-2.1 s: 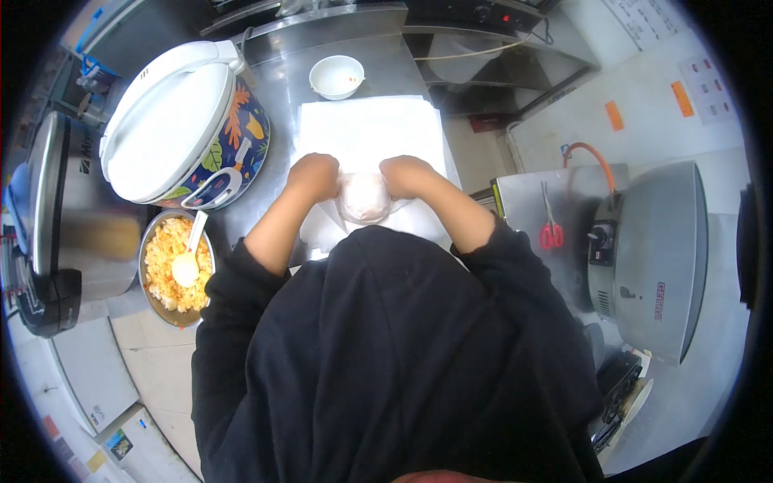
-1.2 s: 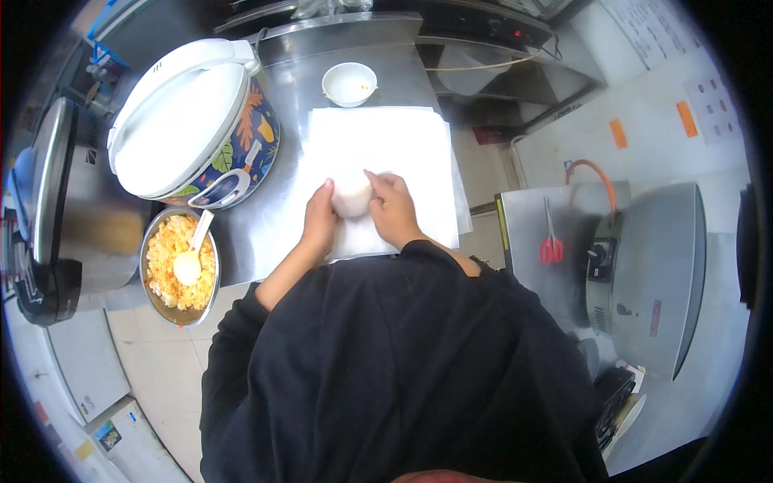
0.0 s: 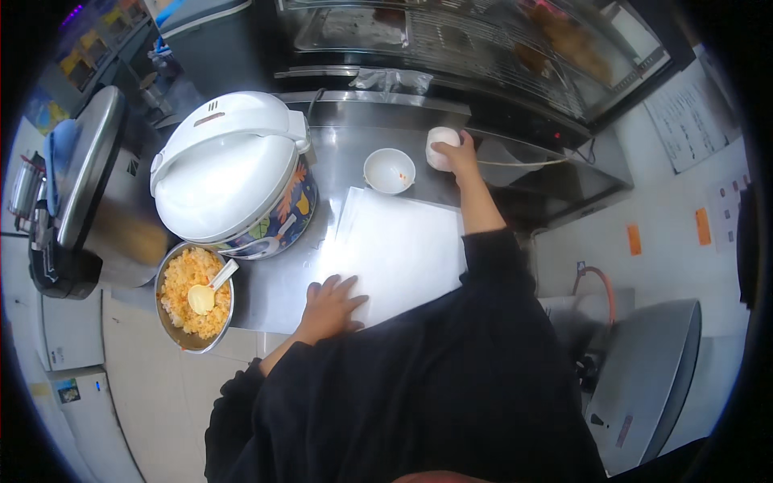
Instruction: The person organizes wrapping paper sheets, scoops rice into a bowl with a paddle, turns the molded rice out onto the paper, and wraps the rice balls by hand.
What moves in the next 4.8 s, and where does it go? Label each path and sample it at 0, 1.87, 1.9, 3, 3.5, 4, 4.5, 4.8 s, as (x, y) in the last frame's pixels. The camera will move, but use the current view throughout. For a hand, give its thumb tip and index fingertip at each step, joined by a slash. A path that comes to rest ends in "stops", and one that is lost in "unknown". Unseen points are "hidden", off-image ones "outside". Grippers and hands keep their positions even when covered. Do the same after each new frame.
small white bowl: (389, 171) (165, 342) (166, 338) (153, 348) (152, 350) (144, 334) hidden hidden
white rice paddle: (207, 292) (199, 275) (195, 263) (214, 308) (226, 296) stops
left hand: (359, 326)/(368, 300) (169, 356)/(159, 359) (170, 352)/(161, 356) (158, 354)/(150, 348) (151, 350)/(147, 350) (142, 326)/(136, 341) (147, 297)/(133, 307) (146, 295)/(133, 302)
right hand: (434, 144)/(462, 131) (224, 264)/(227, 258) (217, 258)/(221, 252) (224, 314)/(221, 308) (453, 216)/(455, 213) (335, 307)/(338, 265) (313, 308)/(309, 291) (322, 310)/(324, 297)

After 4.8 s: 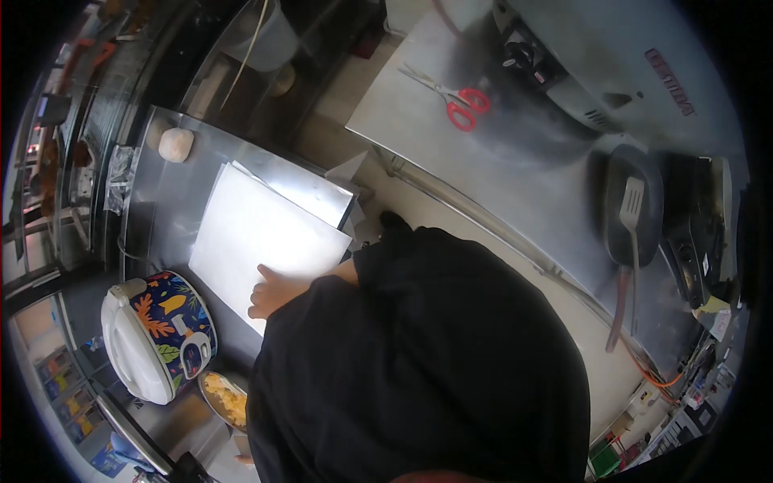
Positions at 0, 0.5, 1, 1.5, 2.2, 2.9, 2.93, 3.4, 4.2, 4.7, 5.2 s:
small white bowl: hidden hidden hidden (257, 451) (274, 450) (279, 445) (279, 445) (279, 443) (282, 447) (282, 446) (265, 444)
white wrapping paper sheet: (348, 179) (341, 181) (314, 135) (183, 180) (235, 260) (247, 258) (246, 260) (253, 256) (238, 272) (204, 309) (204, 309)
left hand: (224, 436)/(236, 445) (227, 443)/(239, 450) (223, 443)/(232, 451) (243, 458)/(250, 460) (269, 465)/(280, 457) (275, 460)/(281, 448) (275, 460)/(281, 448) (276, 458)/(281, 445) (280, 460)/(284, 450) (283, 457)/(289, 448) (269, 447)/(274, 449)
right hand: (270, 325)/(261, 315) (341, 170)/(335, 165) (289, 127)/(295, 119) (164, 130)/(176, 117) (299, 263)/(287, 268) (303, 270)/(293, 268) (300, 270)/(291, 269) (316, 207)/(312, 215) (301, 313)/(269, 306) (253, 319)/(253, 311) (242, 380)/(241, 366)

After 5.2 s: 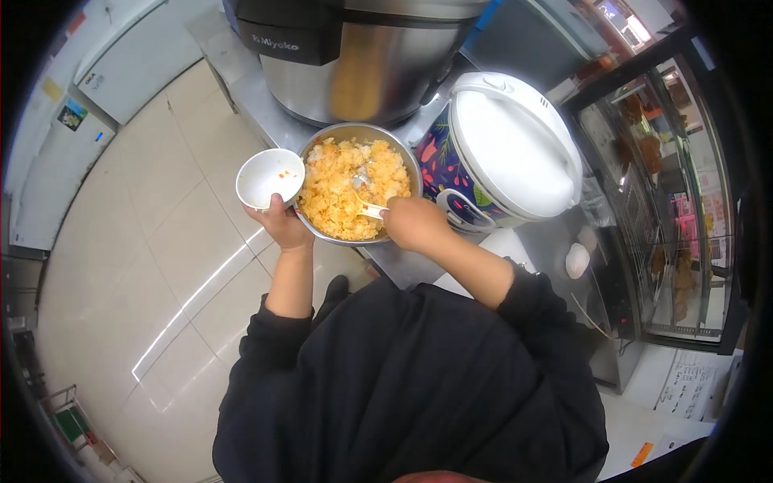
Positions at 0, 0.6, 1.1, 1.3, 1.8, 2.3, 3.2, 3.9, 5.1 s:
small white bowl: (271, 180) (288, 171) (279, 171) (280, 175) (270, 181) (266, 185) (262, 191) (256, 196) (239, 210)
white rice paddle: (371, 210) (379, 186) (385, 207) stops
left hand: (273, 197)/(249, 178) (308, 188)/(250, 163) (292, 185)/(241, 168) (294, 192)/(246, 175) (282, 197)/(238, 181) (277, 201)/(234, 185) (273, 205)/(230, 190) (268, 209)/(225, 197) (250, 222)/(210, 212)
right hand: (385, 216)/(396, 219) (406, 193)/(409, 199) (392, 204)/(398, 201) (371, 187)/(371, 183) (363, 180)/(364, 182) (366, 182)/(364, 181) (363, 181)/(363, 181) (364, 181)/(363, 180) (356, 197)/(362, 198)

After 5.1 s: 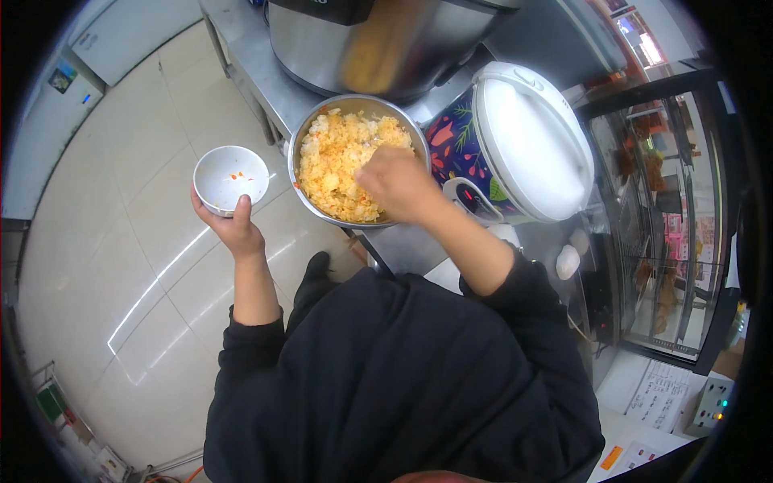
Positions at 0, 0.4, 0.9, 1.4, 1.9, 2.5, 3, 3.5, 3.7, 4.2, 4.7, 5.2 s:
small white bowl: (231, 181) (219, 185) (267, 164) (320, 156) (353, 142) (289, 149) (283, 152) (363, 141) (352, 135) (353, 139) (349, 143) (336, 120)
white rice paddle: (400, 193) (400, 193) (384, 186) (405, 159) (384, 157) (401, 182) (380, 184) (391, 139) (419, 131) (364, 150) (362, 145) (345, 127)
left hand: (243, 195)/(198, 182) (228, 201)/(186, 189) (269, 184)/(237, 160) (336, 169)/(296, 130) (343, 172)/(330, 111) (297, 167)/(254, 141) (287, 172)/(250, 149) (360, 145)/(337, 120) (344, 153)/(333, 117) (341, 175)/(324, 113) (345, 176)/(313, 107) (329, 154)/(304, 91)
right hand: (362, 176)/(368, 178) (344, 253)/(344, 246) (398, 189)/(406, 187) (431, 173)/(436, 176) (446, 180)/(444, 186) (427, 195)/(427, 193) (404, 191)/(404, 200) (429, 191)/(434, 186) (478, 172)/(475, 176) (431, 178)/(434, 191) (417, 176)/(421, 192) (414, 161)/(416, 179)

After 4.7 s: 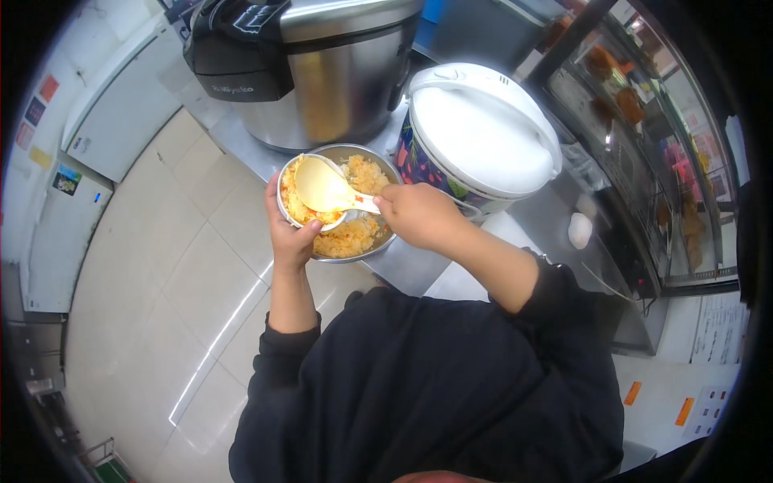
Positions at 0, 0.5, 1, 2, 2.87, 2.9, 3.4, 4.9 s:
small white bowl: (312, 193) (298, 178) (344, 196) (533, 286) (544, 221) (538, 216) (537, 197) (537, 197)
white rice paddle: (332, 190) (313, 179) (383, 203) (374, 209) stops
white wrapping paper sheet: (477, 263) (477, 263) (477, 263) (477, 263) (477, 263) (477, 263) (546, 303) (528, 309)
molded orange rice ball: hidden hidden (352, 198) hidden (533, 288) (533, 288) (533, 288) (510, 299)
left hand: (318, 221)/(282, 172) (300, 207)/(270, 161) (318, 243)/(330, 173) (451, 322)/(470, 294) (444, 294)/(458, 291) (444, 294)/(457, 290) (487, 268)/(480, 264) (483, 325)/(508, 318)
right hand: (381, 201)/(394, 213) (371, 190)/(383, 204) (411, 210)/(403, 200) (507, 292)/(540, 276) (558, 213)/(542, 214) (551, 207)/(537, 212) (526, 319)/(534, 299) (519, 312)/(519, 308)

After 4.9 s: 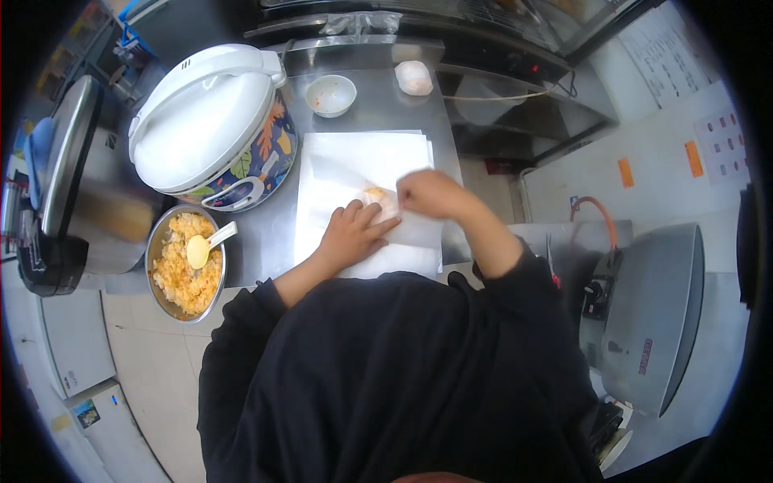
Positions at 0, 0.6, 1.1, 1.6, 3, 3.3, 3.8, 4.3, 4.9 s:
small white bowl: (330, 95) (330, 95) (330, 95) (330, 95) (330, 95) (330, 95) (335, 97) (352, 102) (171, 289)
white wrapping paper sheet: (377, 208) (377, 226) (380, 219) (380, 219) (382, 86) (375, 77) stops
molded orange rice ball: (378, 204) (379, 220) (382, 213) (381, 215) (382, 85) (375, 77) stops
left hand: (383, 244)/(397, 220) (346, 233)/(354, 222) (354, 204)/(355, 191) (350, 218)/(350, 208) (340, 265)/(346, 245) (342, 270)/(340, 244) (333, 266)/(338, 244) (253, 248)/(252, 219) (198, 322)/(172, 278)
right hand: (406, 204)/(405, 201) (411, 240)/(405, 235) (418, 206)/(415, 201) (412, 216)/(412, 202) (370, 87)/(397, 69) (372, 70)/(390, 57) (354, 102)/(356, 101) (380, 94)/(383, 92) (193, 225)/(195, 218)

